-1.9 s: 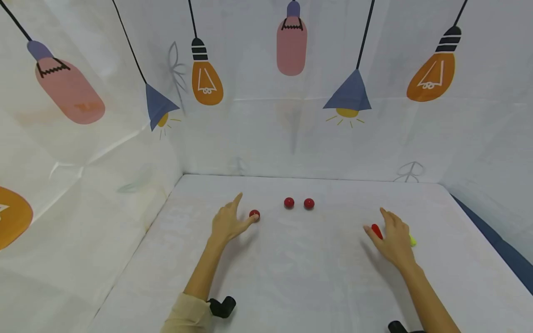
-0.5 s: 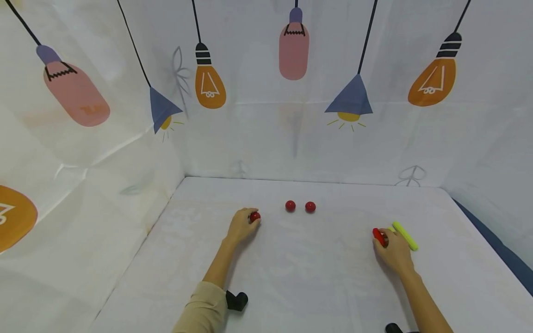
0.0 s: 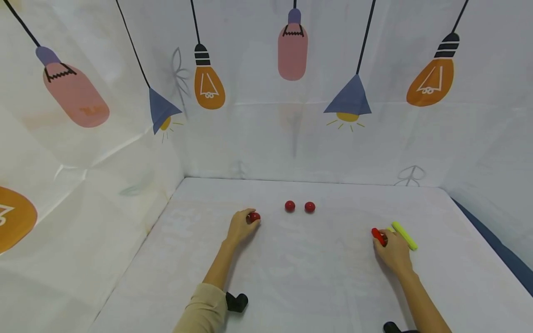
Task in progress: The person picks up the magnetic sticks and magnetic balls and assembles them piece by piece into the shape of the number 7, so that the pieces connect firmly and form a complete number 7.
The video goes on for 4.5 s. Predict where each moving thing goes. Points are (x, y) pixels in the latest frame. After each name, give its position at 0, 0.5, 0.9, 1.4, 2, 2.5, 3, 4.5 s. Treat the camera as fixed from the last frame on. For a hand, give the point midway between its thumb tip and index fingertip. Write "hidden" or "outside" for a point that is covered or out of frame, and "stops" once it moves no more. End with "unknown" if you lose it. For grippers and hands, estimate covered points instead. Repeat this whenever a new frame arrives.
red magnetic ball: (255, 217) (255, 218) (256, 219) (260, 223) (268, 229) (273, 231) stops
red magnetic stick: (378, 236) (378, 236) (378, 235) (378, 235) (378, 235) (378, 236) (378, 236) (349, 229)
left hand: (257, 218) (257, 219) (257, 221) (263, 224) (270, 232) (276, 234) stops
right hand: (382, 240) (383, 242) (382, 242) (382, 240) (382, 241) (382, 241) (382, 241) (352, 232)

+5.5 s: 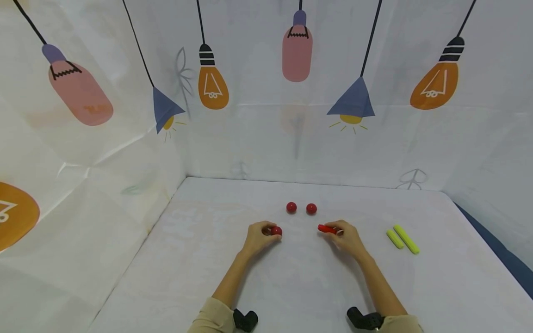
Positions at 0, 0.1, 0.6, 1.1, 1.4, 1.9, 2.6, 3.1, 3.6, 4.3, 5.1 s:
red magnetic stick: (326, 229) (325, 229) (317, 229) (313, 229) (309, 230) (305, 230) (301, 231) (298, 231) (296, 231) stops
right hand: (330, 233) (327, 233) (320, 233) (314, 234) (310, 234) (305, 234) (300, 235) (298, 235) (296, 235) (294, 235) (292, 236)

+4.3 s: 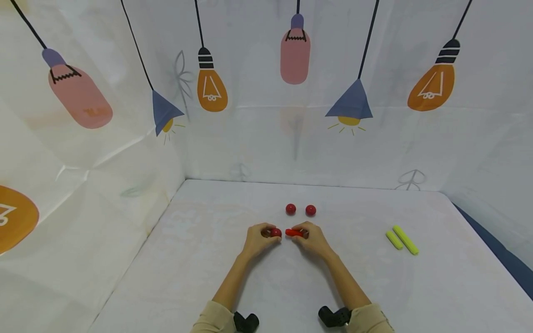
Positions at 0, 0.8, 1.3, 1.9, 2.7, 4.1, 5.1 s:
right hand: (294, 237) (291, 237) (290, 237) (290, 238) (312, 231) (316, 209) (312, 210)

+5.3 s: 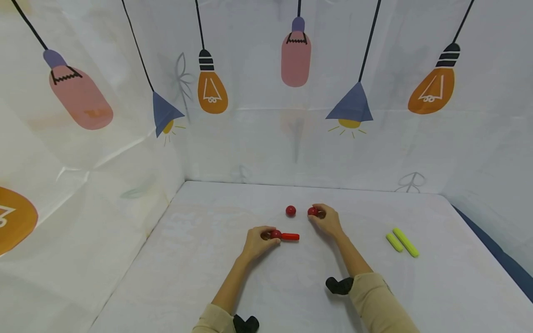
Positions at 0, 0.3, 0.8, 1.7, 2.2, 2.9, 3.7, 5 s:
red magnetic ball: (312, 212) (314, 214) (314, 219) (314, 226) (312, 231) (309, 236) (305, 236) (304, 233)
right hand: (313, 213) (315, 215) (315, 219) (315, 228) (314, 233) (310, 237) (306, 239) (304, 236)

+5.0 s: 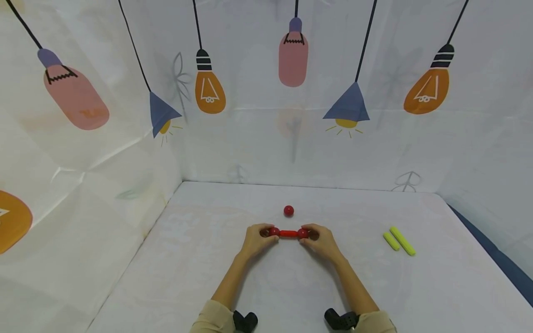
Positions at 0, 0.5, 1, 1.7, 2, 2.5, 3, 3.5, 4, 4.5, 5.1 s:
long yellow-green magnetic stick: (403, 240) (403, 240) (403, 240) (403, 240) (403, 240) (403, 240) (403, 240) (404, 238) (407, 237) (393, 238) (378, 244)
right hand: (302, 236) (302, 235) (304, 234) (353, 233) (377, 234) (404, 237) (415, 241) (413, 242) (415, 243) (402, 246) (385, 247)

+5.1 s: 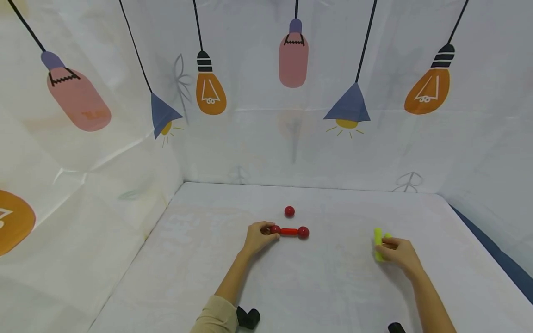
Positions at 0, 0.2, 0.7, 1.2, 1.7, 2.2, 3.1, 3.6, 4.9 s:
long yellow-green magnetic stick: (378, 244) (376, 244) (363, 243) (352, 243) (336, 246) (320, 248) (302, 253) (300, 251) (299, 251)
right hand: (386, 247) (381, 247) (369, 247) (356, 246) (339, 246) (323, 249) (305, 253) (302, 251) (301, 249)

